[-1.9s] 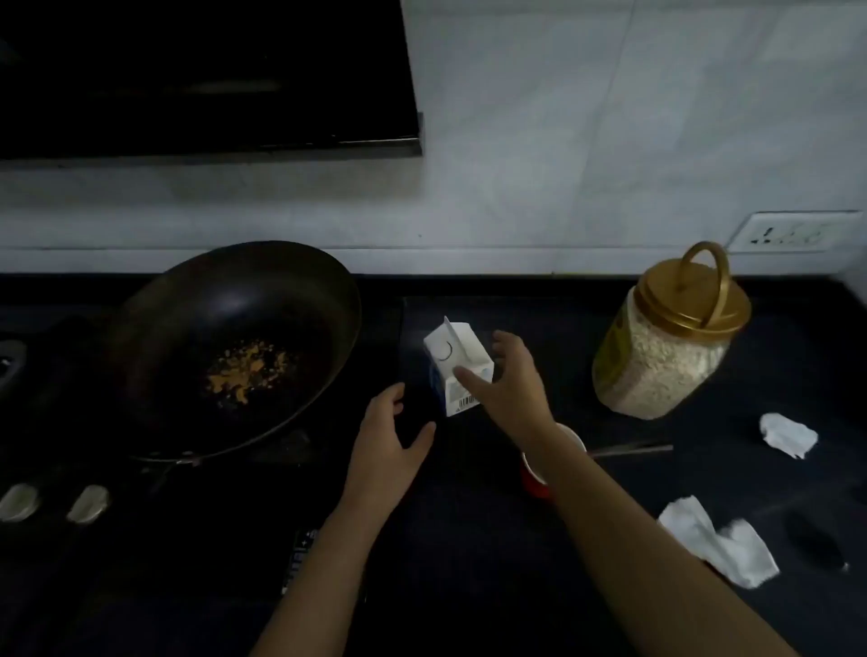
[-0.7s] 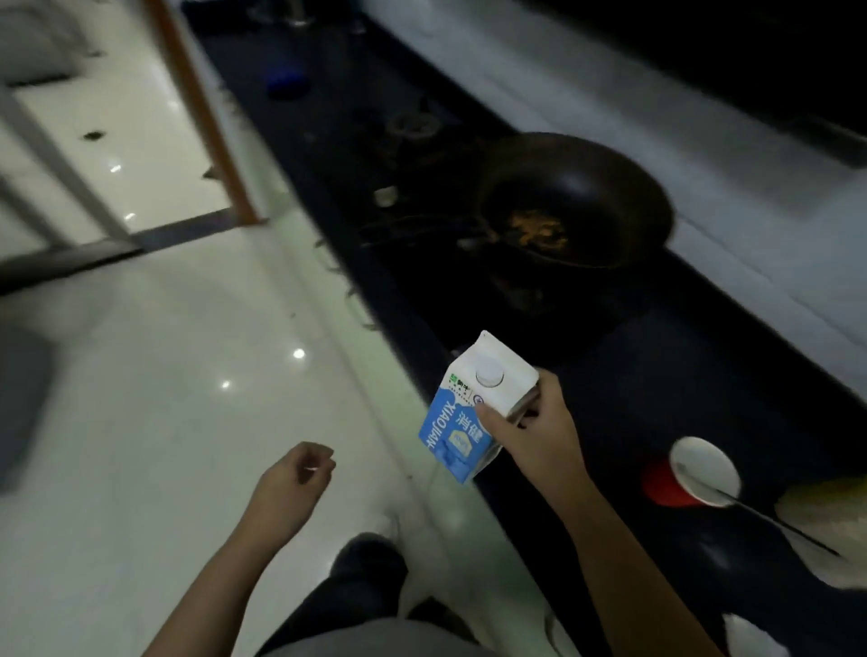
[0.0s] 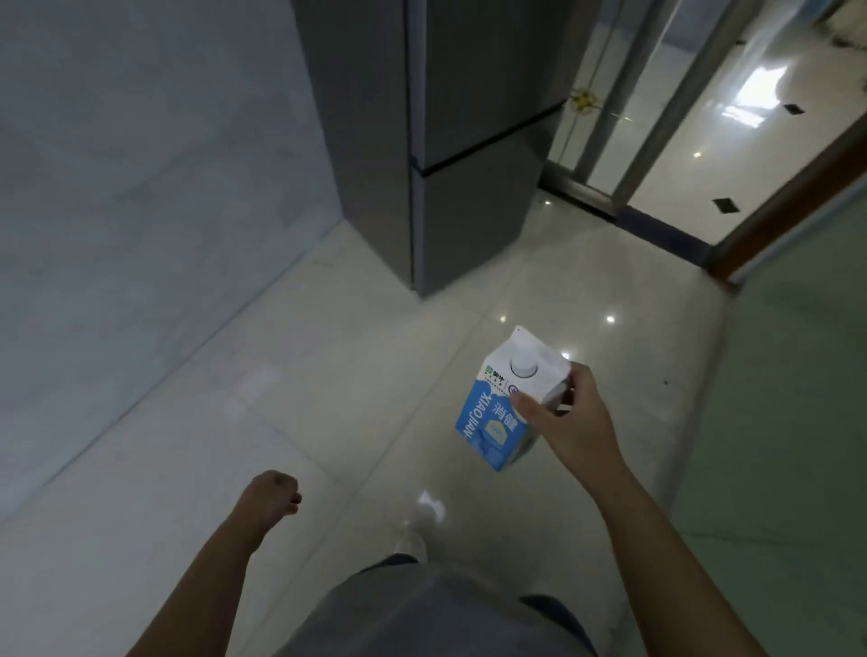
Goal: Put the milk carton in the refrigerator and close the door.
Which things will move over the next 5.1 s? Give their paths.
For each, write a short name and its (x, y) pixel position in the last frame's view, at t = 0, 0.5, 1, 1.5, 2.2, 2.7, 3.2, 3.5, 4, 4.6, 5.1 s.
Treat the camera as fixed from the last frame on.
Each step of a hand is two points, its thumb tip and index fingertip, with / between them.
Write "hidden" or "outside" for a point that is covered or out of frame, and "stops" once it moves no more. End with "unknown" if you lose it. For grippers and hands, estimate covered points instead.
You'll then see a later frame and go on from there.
blue and white milk carton: (512, 398) (528, 138) outside outside outside outside outside outside outside outside (666, 22)
gray upper refrigerator door: (494, 68) (494, 68) (494, 68) outside outside outside outside outside outside stops
left hand: (295, 485)/(297, 490) (408, 156)/(413, 149) outside outside outside outside outside outside outside outside outside
right hand: (514, 395)/(544, 368) (531, 129)/(555, 103) outside outside outside outside outside outside outside outside (665, 12)/outside

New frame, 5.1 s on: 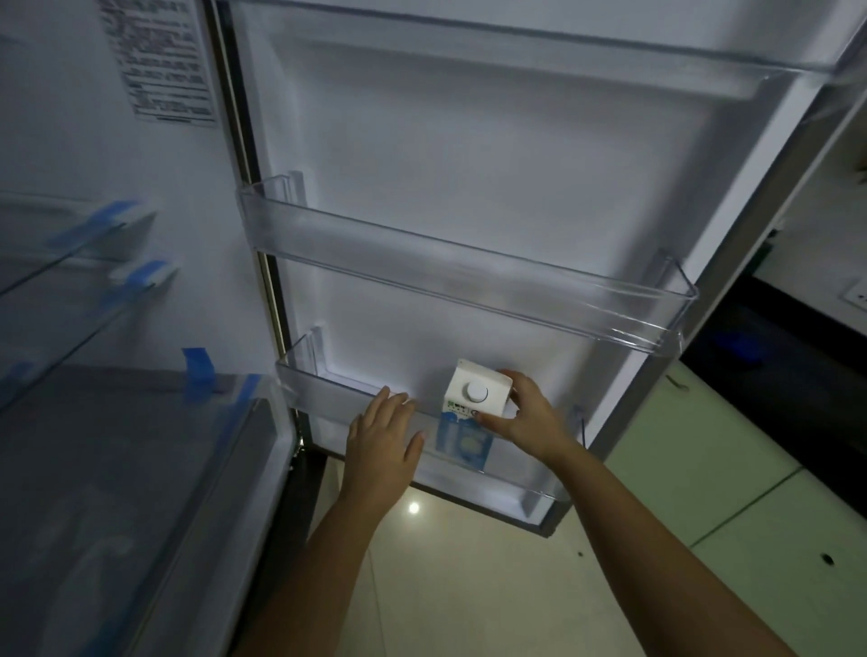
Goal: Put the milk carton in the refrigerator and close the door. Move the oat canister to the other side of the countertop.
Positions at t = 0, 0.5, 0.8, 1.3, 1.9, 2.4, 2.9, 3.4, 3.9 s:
gray upper refrigerator door: (488, 217) (488, 217) (474, 225) (493, 298) (153, 384) (20, 376) (52, 502) (52, 502) hidden
left hand: (423, 428)/(415, 402) (440, 451)/(429, 431) (477, 484)/(452, 458) outside outside outside outside outside outside
right hand: (474, 417)/(492, 374) (687, 400)/(713, 375) (655, 350)/(695, 305) (624, 516)/(669, 418) outside outside outside outside unknown

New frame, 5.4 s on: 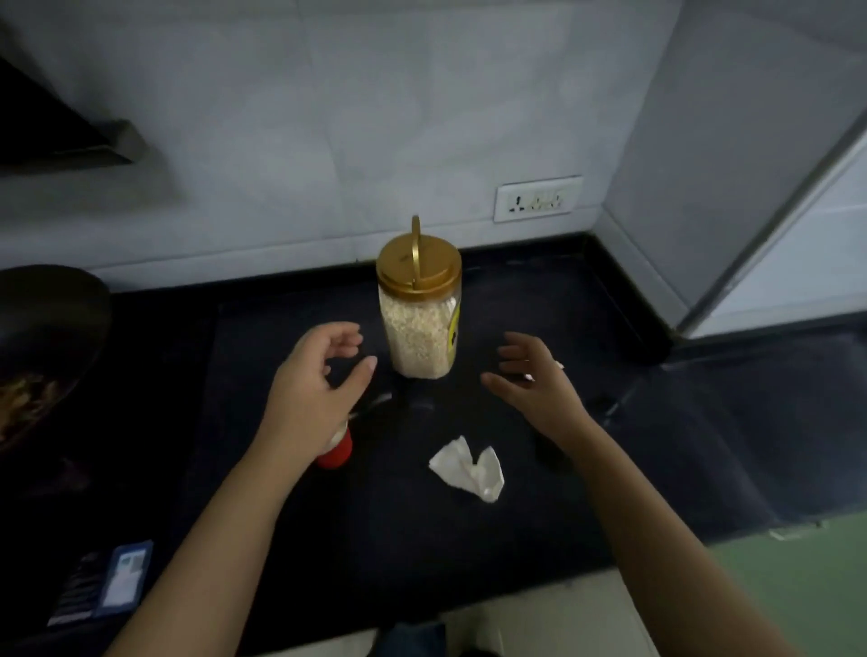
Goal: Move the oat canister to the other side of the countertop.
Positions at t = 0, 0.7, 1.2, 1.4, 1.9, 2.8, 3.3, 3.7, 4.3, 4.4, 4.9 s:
oat canister with gold lid: (421, 312) (424, 311) (431, 310) (424, 313) (424, 305) (365, 463) outside hidden hidden hidden hidden
left hand: (374, 360)/(365, 325) (437, 290)/(405, 229) (431, 295)/(398, 238) (407, 297)/(392, 240) (420, 299)/(402, 230) (399, 518)/(236, 390) unknown
right hand: (479, 377)/(501, 333) (411, 307)/(449, 248) (432, 308)/(456, 256) (427, 318)/(455, 276) (429, 304)/(446, 256) (396, 455)/(336, 335) outside unknown

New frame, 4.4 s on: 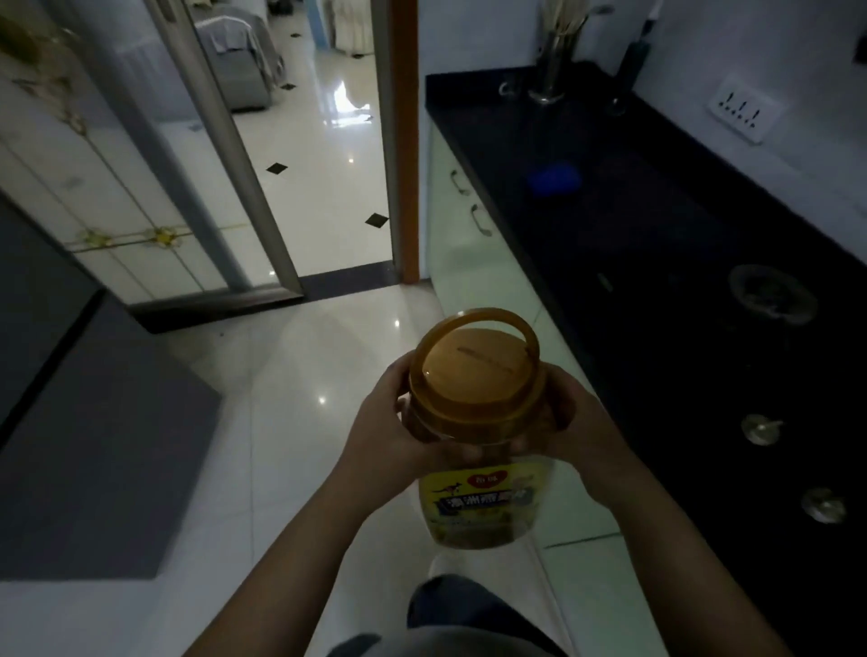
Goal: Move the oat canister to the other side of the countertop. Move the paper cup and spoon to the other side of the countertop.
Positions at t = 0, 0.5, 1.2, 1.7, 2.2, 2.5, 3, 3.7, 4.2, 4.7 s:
oat canister with gold lid: (478, 443) (440, 259) (523, 135) (584, 123) (633, 132) (647, 137) (655, 138) (658, 132) stops
left hand: (478, 454)/(448, 358) (409, 172)/(407, 137) (504, 33)/(519, 16) (572, 33)/(600, 11) (618, 53)/(648, 32) (636, 59)/(659, 38) (644, 64)/(668, 39) (611, 53)/(619, 50) (542, 101)/(546, 103) (489, 155)/(489, 160)
right hand: (505, 448)/(508, 366) (431, 183)/(445, 159) (518, 45)/(543, 35) (576, 29)/(609, 36) (623, 65)/(653, 50) (639, 71)/(674, 65) (649, 73)/(687, 70) (643, 91)/(663, 98) (532, 175)/(539, 178) (436, 236)/(442, 239)

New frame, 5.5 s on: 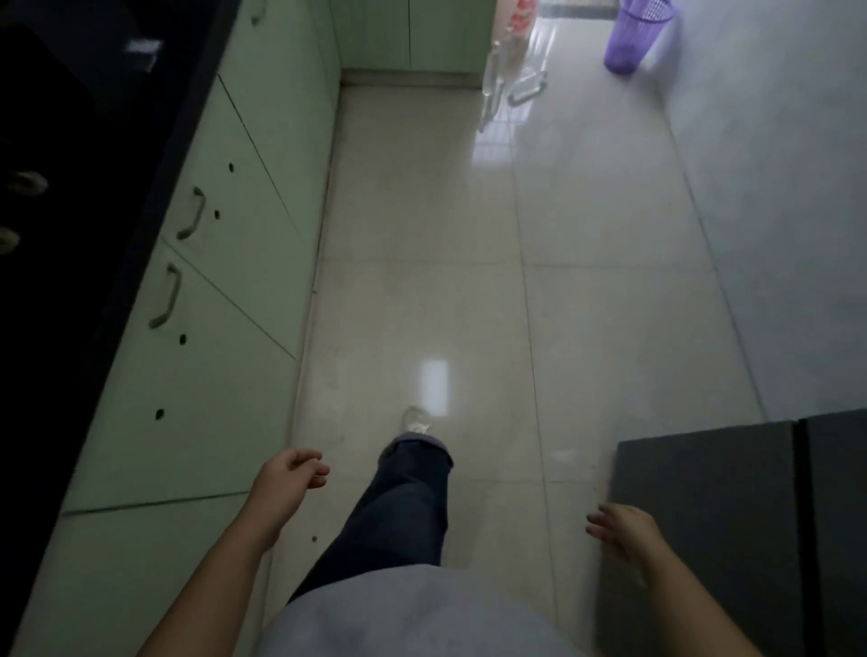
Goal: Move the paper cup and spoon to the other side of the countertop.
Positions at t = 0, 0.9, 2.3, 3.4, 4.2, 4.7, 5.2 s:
red paper cup: hidden outside outside outside outside outside (481, 154)
long metal spoon: hidden outside outside outside outside outside (338, 120)
left hand: (317, 463)/(325, 456) (385, 113)/(389, 119) outside outside outside outside (457, 136)/(484, 156)
right hand: (603, 512)/(595, 512) (547, 138)/(546, 148) outside outside outside outside (290, 106)/(311, 91)

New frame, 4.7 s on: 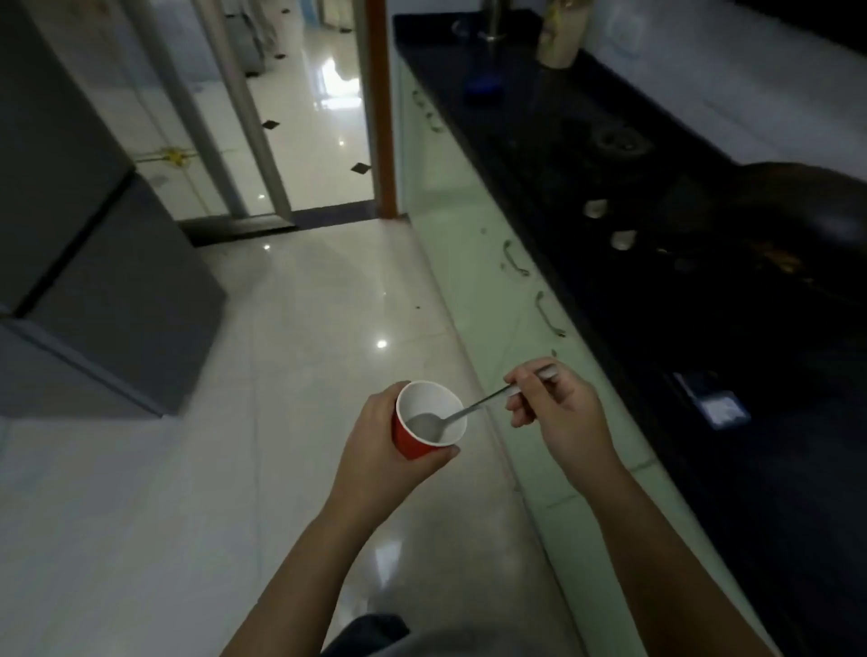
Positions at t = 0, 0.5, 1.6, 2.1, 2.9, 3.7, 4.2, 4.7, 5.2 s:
red paper cup: (428, 420) (262, 281) (336, 26) outside outside outside outside (497, 5) (571, 48)
long metal spoon: (481, 402) (382, 231) (410, 22) outside outside outside outside outside hidden
left hand: (461, 450)/(423, 385) (283, 276)/(255, 249) (343, 16)/(336, 11) outside outside outside outside (493, 1)/outside (569, 47)/(575, 39)
right hand: (516, 369)/(508, 385) (408, 210)/(391, 208) (420, 21)/(414, 13) outside outside outside outside (505, 51)/(521, 59) (560, 70)/(577, 78)

